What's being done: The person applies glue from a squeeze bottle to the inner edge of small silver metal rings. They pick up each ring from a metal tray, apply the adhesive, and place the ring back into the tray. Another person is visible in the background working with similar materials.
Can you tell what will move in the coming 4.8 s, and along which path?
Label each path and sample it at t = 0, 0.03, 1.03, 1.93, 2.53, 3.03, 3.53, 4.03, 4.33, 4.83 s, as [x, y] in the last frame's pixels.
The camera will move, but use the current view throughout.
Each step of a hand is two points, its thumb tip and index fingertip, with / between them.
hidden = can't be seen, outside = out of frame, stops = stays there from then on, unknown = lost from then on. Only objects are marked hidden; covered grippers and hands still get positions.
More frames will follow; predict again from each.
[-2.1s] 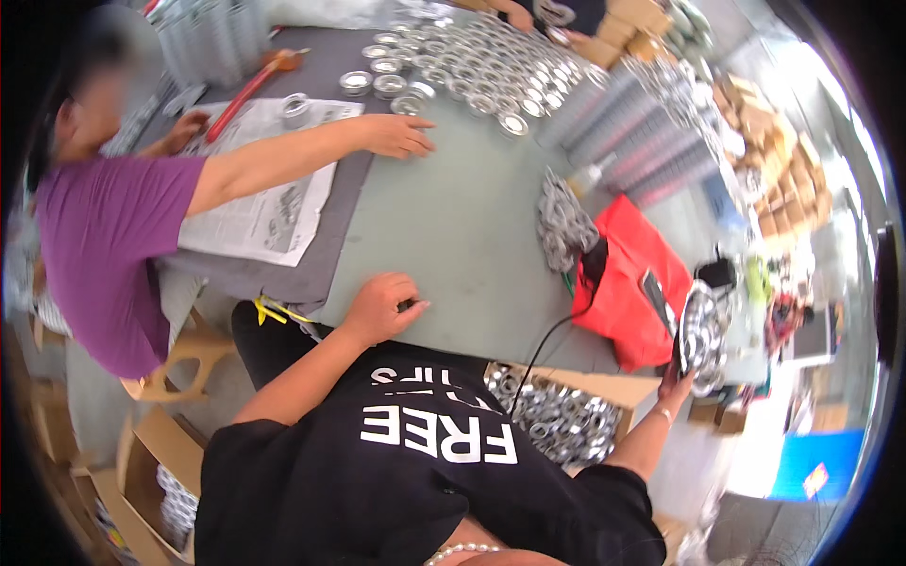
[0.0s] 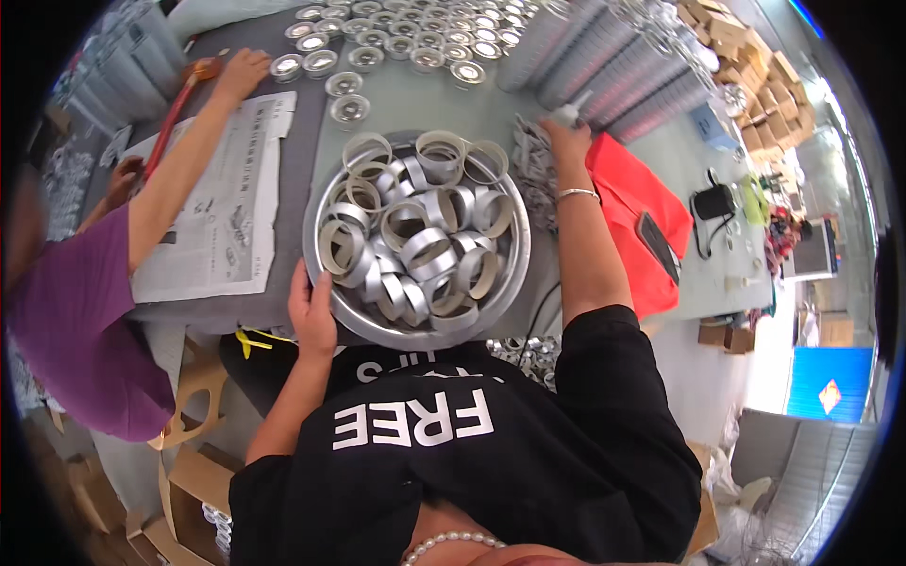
glue squeeze bottle: [566, 116] [564, 116] [524, 122] [566, 170] [549, 291] [699, 303] [700, 291] [652, 302] [633, 321] [662, 274]
gray rag: [535, 191] [535, 191] [535, 191] [535, 191] [535, 191] [563, 179] [556, 202] [449, 264] [432, 298] [247, 287]
silver ring: [367, 153] [367, 153] [364, 163] [282, 316] [296, 282] stops
left hand: [323, 274]/[319, 253] [325, 278]/[318, 256] [367, 192]/[376, 142] [302, 333]/[272, 294] [276, 287]/[249, 260] [546, 209]/[548, 205] [555, 184]/[547, 169] [439, 241]/[445, 218] [428, 285]/[426, 277] [210, 252]/[224, 235]
right hand: [545, 120]/[576, 122] [542, 120]/[573, 122] [533, 141]/[519, 125] [608, 180]/[572, 123] [548, 292]/[498, 257] [686, 316]/[666, 271] [669, 313]/[657, 266] [582, 310]/[590, 253] [559, 328]/[571, 263] [673, 283]/[642, 233]

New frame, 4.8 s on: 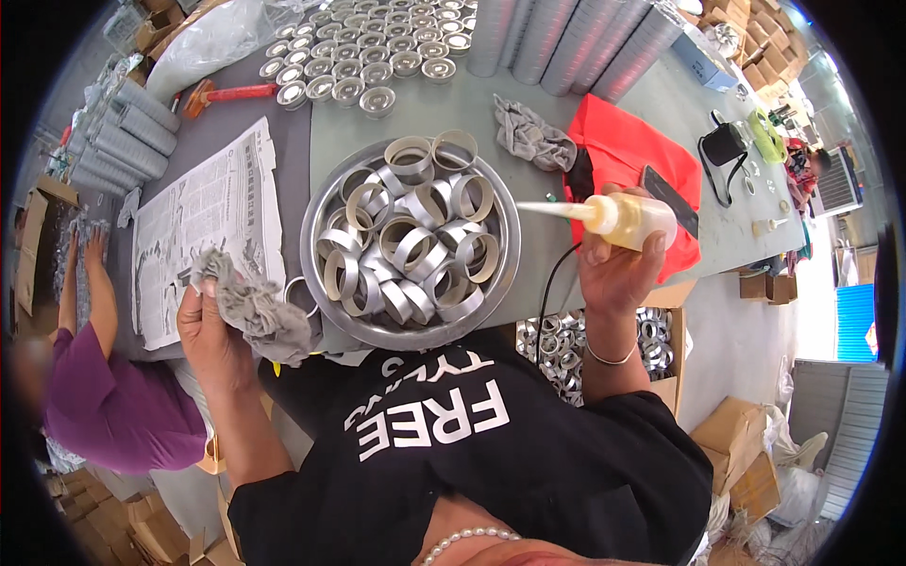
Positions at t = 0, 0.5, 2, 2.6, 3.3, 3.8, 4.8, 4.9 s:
glue squeeze bottle: [627, 221] [592, 240] [521, 244] [495, 258] [450, 351] [436, 357] [467, 292] [471, 267]
gray rag: [255, 307] [479, 260] hidden hidden hidden hidden hidden hidden
silver ring: [302, 296] [302, 296] [288, 310] [352, 329] [363, 337] [364, 340] [377, 358] [380, 359]
left hand: [215, 282]/[226, 265] [467, 267]/[478, 241] [299, 324]/[277, 280] [353, 343]/[359, 291] [306, 321]/[388, 326] [320, 328]/[382, 324] [389, 373]/[362, 323] [388, 366]/[368, 330]
right hand: [672, 234]/[629, 186] [631, 253]/[592, 209] [538, 274]/[528, 189] [493, 289]/[506, 190] [471, 417]/[444, 308] [439, 378]/[428, 328] [465, 309]/[464, 239] [476, 262]/[457, 224]

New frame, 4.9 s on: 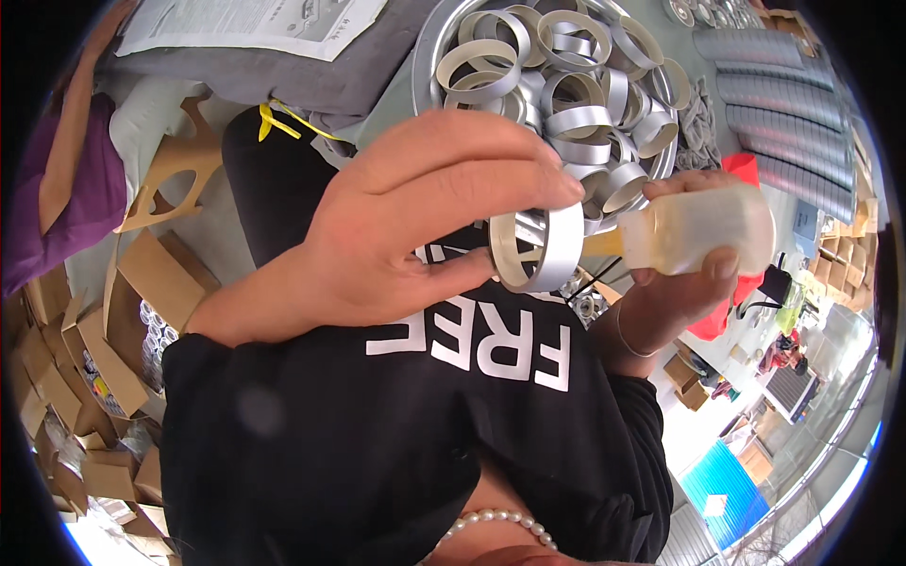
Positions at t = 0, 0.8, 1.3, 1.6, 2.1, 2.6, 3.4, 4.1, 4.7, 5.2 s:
glue squeeze bottle: [694, 231] [693, 181] [694, 178] [701, 184] [643, 308] [633, 301] [667, 180] [688, 175] [697, 182] [715, 204]
silver ring: [537, 243] outside outside outside hidden hidden hidden hidden hidden hidden
silver ring: [477, 71] [475, 69] [332, 44] [351, 43] [457, 154] [488, 165] [529, 218] hidden hidden outside
silver ring: hidden hidden [489, 40] [489, 40] [489, 40] [489, 40] [489, 40] [489, 40] [486, 41] [359, 39]
left hand: [495, 241]/[553, 190] [478, 98]/[478, 47] [343, 53]/[304, 33] [365, 65]/[342, 15] [387, 74]/[479, 152] [482, 192]/[494, 116] [480, 240]/[545, 200] [504, 55]/outside [493, 72]/[479, 15] [374, 60]/[349, 11]
right hand: [739, 257]/[692, 170] [733, 196]/[693, 154] [730, 192]/[691, 149] [744, 212]/[700, 149] [571, 339]/[707, 288] [600, 317]/[679, 273] [719, 186]/[646, 136] [726, 190]/[684, 147] [735, 200]/[696, 149] [751, 242]/[724, 167]

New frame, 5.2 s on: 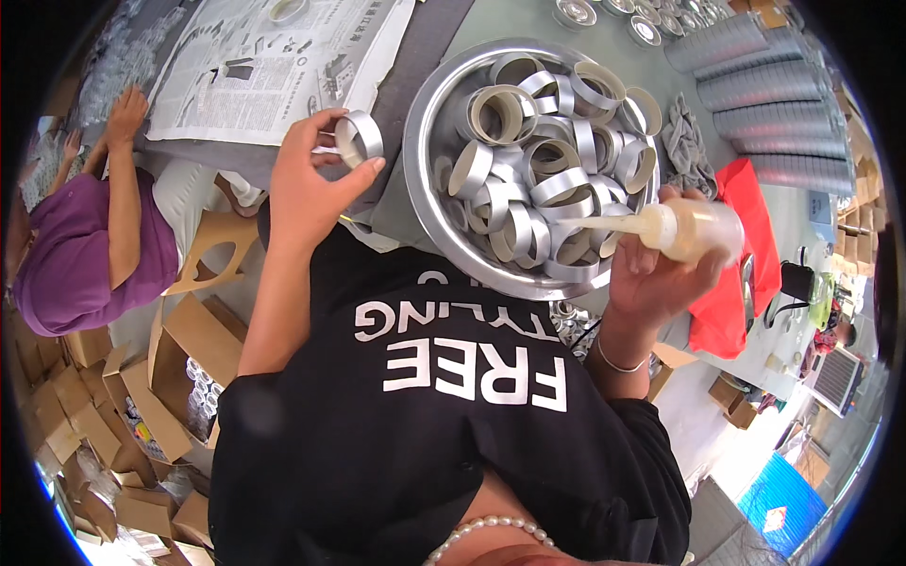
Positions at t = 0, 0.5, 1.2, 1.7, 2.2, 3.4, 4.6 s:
glue squeeze bottle: [689, 231] [575, 344] [636, 281] [629, 184] [671, 197] [697, 226] [615, 298]
silver ring: [358, 139] [458, 242] [482, 274] [467, 234] hidden hidden hidden
silver ring: [497, 115] [497, 115] [497, 115] [497, 115] [501, 116] [338, 133] [479, 267]
left hand: [373, 156]/[346, 111] [411, 192]/[475, 230] [462, 297]/[488, 228] [449, 258]/[469, 189] [511, 143]/[509, 71] [349, 141]/[332, 113] [464, 304]/[475, 217]
right hand: [733, 258]/[693, 191] [526, 366]/[611, 322] [628, 314]/[655, 213] [673, 177]/[610, 161] [714, 202]/[658, 166] [741, 255]/[693, 186] [593, 359]/[644, 238]

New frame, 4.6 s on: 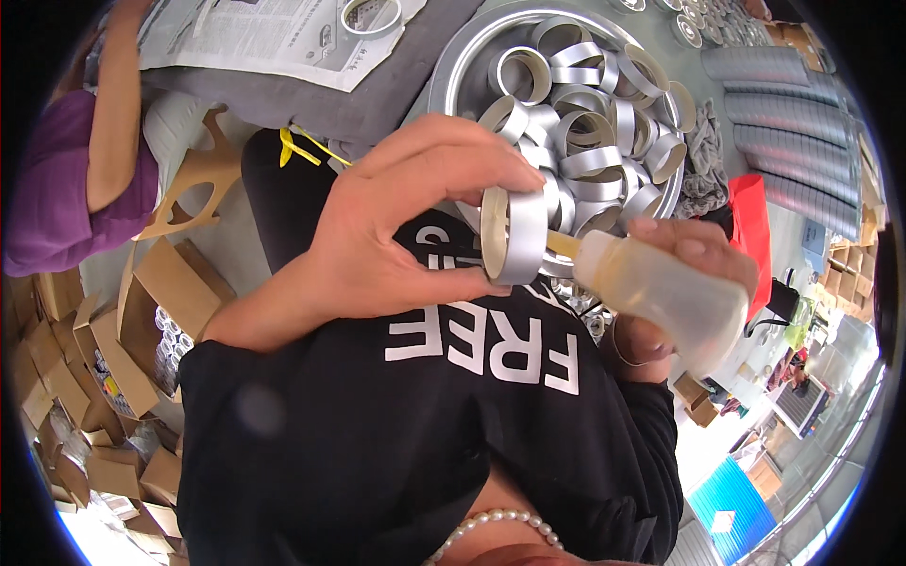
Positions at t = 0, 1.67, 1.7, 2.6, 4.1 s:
glue squeeze bottle: [661, 294] [638, 336] [633, 334] [687, 283] [716, 206]
silver ring: [371, 13] [484, 181] [486, 183] [540, 242] hidden
left hand: [488, 274]/[527, 179] [446, 116]/[511, 166] [450, 121]/[513, 170] [498, 250]/[557, 210] [507, 94]/[544, 37]
right hand: [632, 354]/[695, 240] [570, 366]/[698, 328] [560, 361]/[687, 328] [672, 314]/[720, 225] [756, 231]/[719, 171]

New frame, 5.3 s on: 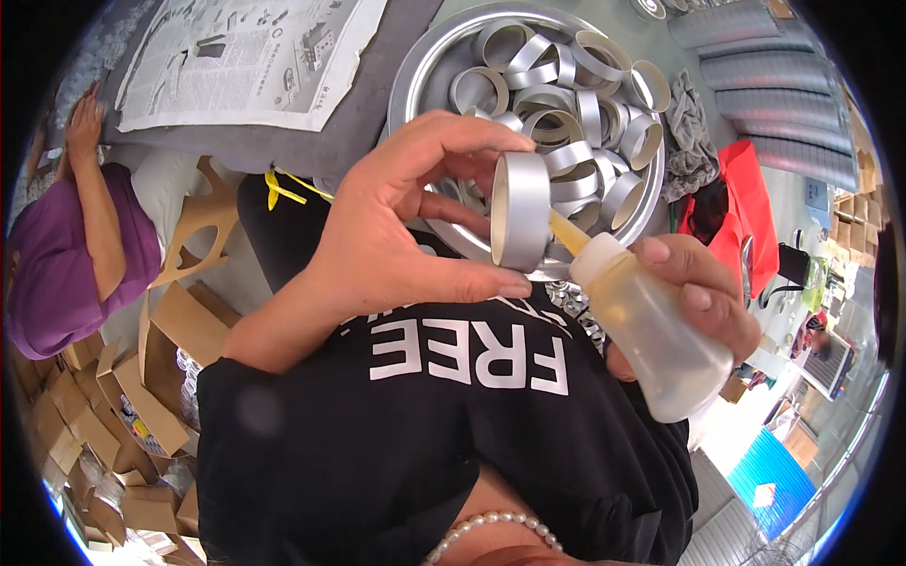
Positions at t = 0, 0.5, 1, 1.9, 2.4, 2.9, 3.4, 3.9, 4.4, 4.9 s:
glue squeeze bottle: [651, 325] [694, 236] [710, 188] [697, 183] [599, 362] [599, 358] [659, 259] [682, 178] [699, 192] [644, 332]
silver ring: [520, 211] [534, 255] [319, 54] [278, 30] stops
silver ring: [460, 133] [460, 133] [460, 133] [347, 139] [440, 233] [459, 245] [490, 278] [319, 93] [273, 72] [273, 72]
left hand: [516, 280]/[530, 143] [509, 260]/[553, 248] [343, 74]/[316, 19] [357, 164]/[349, 107] [383, 182]/[460, 212] [463, 316]/[465, 177] [477, 295]/[500, 265] [344, 119]/[325, 55] [479, 210]/[491, 136] [426, 133]/[494, 179]
right hand: [589, 337]/[700, 281] [728, 244]/[695, 168] [748, 196]/[703, 159] [742, 200]/[692, 148] [547, 382]/[644, 352] [570, 352]/[628, 333] [666, 285]/[655, 184] [723, 181]/[670, 144] [742, 204]/[694, 158] [611, 363]/[709, 302]

